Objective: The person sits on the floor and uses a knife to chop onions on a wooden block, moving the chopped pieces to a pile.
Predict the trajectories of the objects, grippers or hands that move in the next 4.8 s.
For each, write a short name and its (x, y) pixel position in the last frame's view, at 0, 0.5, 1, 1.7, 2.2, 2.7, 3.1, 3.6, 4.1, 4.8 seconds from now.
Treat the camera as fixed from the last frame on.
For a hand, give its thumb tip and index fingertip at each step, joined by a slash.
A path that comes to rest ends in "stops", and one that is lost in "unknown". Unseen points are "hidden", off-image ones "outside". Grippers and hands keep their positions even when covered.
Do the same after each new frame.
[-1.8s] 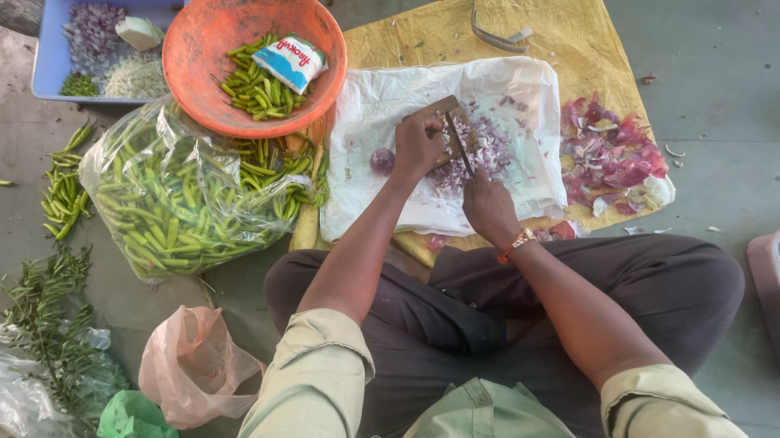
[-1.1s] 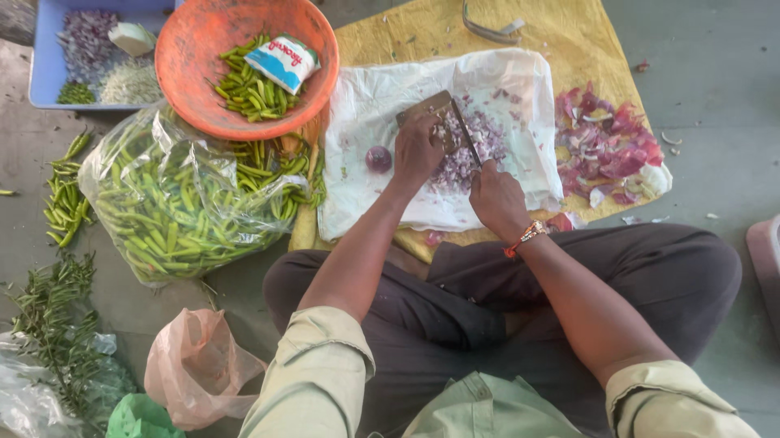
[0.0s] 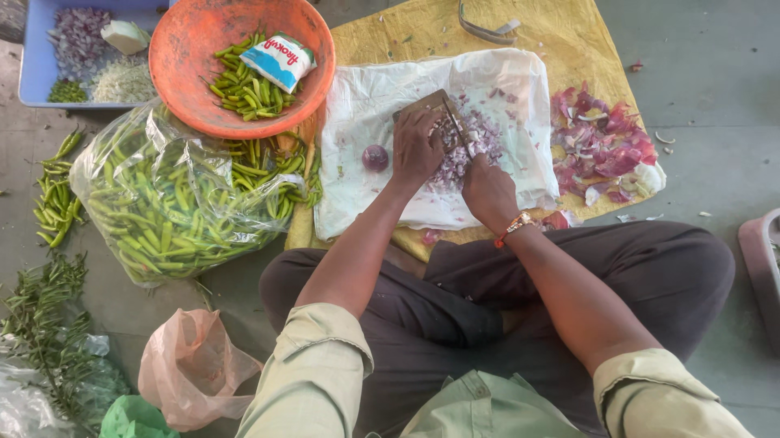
dark-bladed kitchen knife: (458, 130) (462, 135) (515, 110) (490, 114) (465, 138) (500, 111) (527, 99) (561, 89) (557, 101) (546, 90)
chopped onion pieces: (448, 131) (455, 142) (493, 139) (474, 152) (493, 152) (493, 152) (493, 152) (501, 162) (480, 146) (480, 146)
left hand: (432, 132)/(438, 114) (441, 133)/(432, 96) (487, 162)/(470, 109) (498, 181)/(503, 152) (405, 92)/(392, 84) (448, 114)/(435, 105) (447, 88)/(438, 74) (493, 170)/(495, 133) (469, 141)/(473, 131) (485, 130)/(483, 131)
right hand: (470, 168)/(480, 169) (479, 174)/(488, 180) (519, 157)/(529, 171) (499, 149)/(513, 161) (479, 171)/(489, 189) (509, 156)/(517, 171) (530, 148)/(533, 164) (555, 140)/(554, 158) (550, 151)/(558, 164) (541, 148)/(554, 154)

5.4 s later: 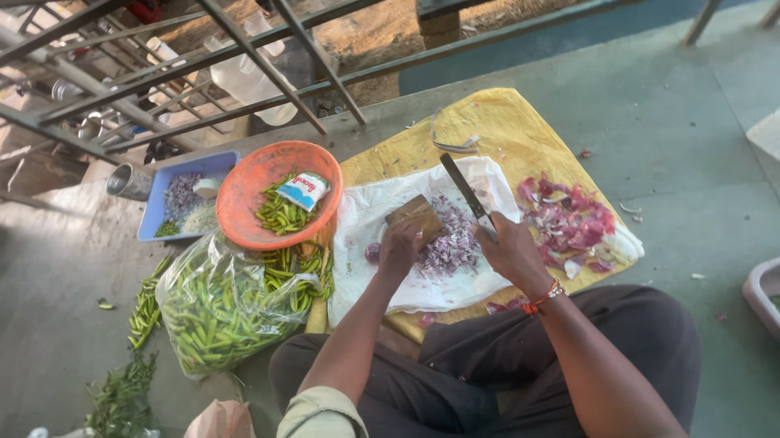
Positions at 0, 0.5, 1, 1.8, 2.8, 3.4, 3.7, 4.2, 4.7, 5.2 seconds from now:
dark-bladed kitchen knife: (466, 192) (455, 208) (453, 221) (442, 226) (428, 214) (434, 213) (436, 225) (430, 218) (426, 215) (438, 220)
left hand: (418, 239)/(415, 231) (415, 223)/(419, 210) (399, 202)/(401, 209) (426, 212)/(429, 218) (426, 220)/(426, 216) (430, 224)/(429, 223) (429, 223)/(429, 223) (425, 224)/(425, 222) (430, 226)/(423, 225) (430, 220)/(428, 218)
right hand: (472, 229)/(490, 233) (457, 235)/(470, 235) (441, 232)/(456, 233) (447, 248)/(459, 247) (445, 241)/(453, 239) (454, 247)/(459, 242) (456, 256)/(462, 250) (449, 250)/(457, 245) (448, 246)/(454, 240) (450, 248)/(456, 250)

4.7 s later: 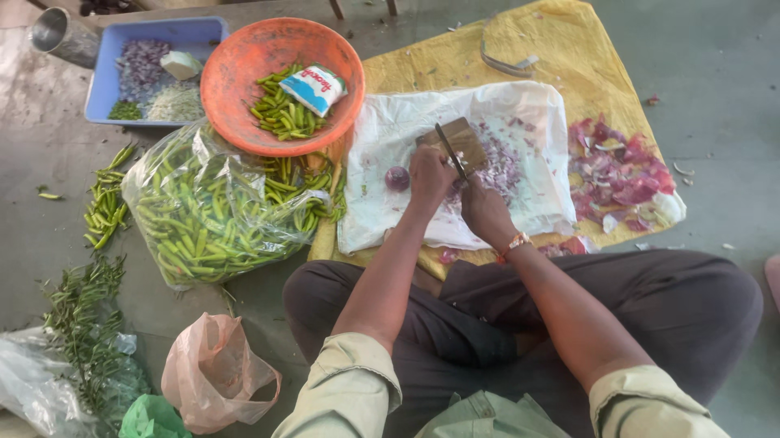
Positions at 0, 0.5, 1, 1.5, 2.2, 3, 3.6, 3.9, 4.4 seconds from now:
dark-bladed kitchen knife: (451, 152) (464, 161) (495, 137) (462, 160) (459, 169) (468, 152) (461, 149) (458, 155) (473, 166)
peeled red onion: (396, 179) (396, 179) (396, 179) (396, 179) (389, 168) (449, 155) (456, 144) (455, 159) (463, 158)
left hand: (452, 165)/(444, 163) (453, 160)/(452, 157) (481, 184)/(458, 144) (444, 233)/(450, 206) (397, 176)/(388, 155) (450, 166)/(443, 132) (455, 149)/(458, 147) (457, 168)/(458, 166) (464, 159)/(457, 161)
right hand: (468, 192)/(475, 185) (471, 195)/(476, 197) (497, 170)/(506, 174) (467, 190)/(479, 193) (481, 197)/(490, 197) (477, 187)/(486, 187) (469, 193)/(479, 186) (467, 196)/(476, 190) (472, 193)/(487, 189)

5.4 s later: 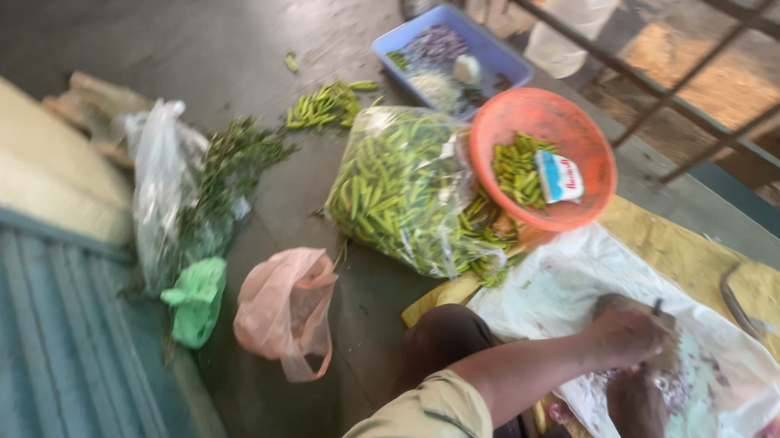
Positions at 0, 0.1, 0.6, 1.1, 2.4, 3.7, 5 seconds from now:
dark-bladed kitchen knife: (652, 322) (654, 326) (669, 335) (660, 327) (652, 370) (656, 376) (645, 413)
peeled red onion: (656, 342) (660, 352) (695, 361) (682, 354) (670, 345) (689, 354) (632, 335)
left hand: (656, 349)/(647, 346) (659, 354)/(650, 353) (680, 374)/(697, 365) (677, 368)/(674, 356) (664, 354)/(666, 350) (666, 355)/(693, 345) (408, 319)/(399, 302)
right hand: (621, 373)/(643, 372) (623, 377)/(644, 375) (645, 377)/(656, 371) (630, 373)/(649, 368) (616, 360)/(627, 366) (611, 391)/(627, 392) (655, 391)/(667, 397)

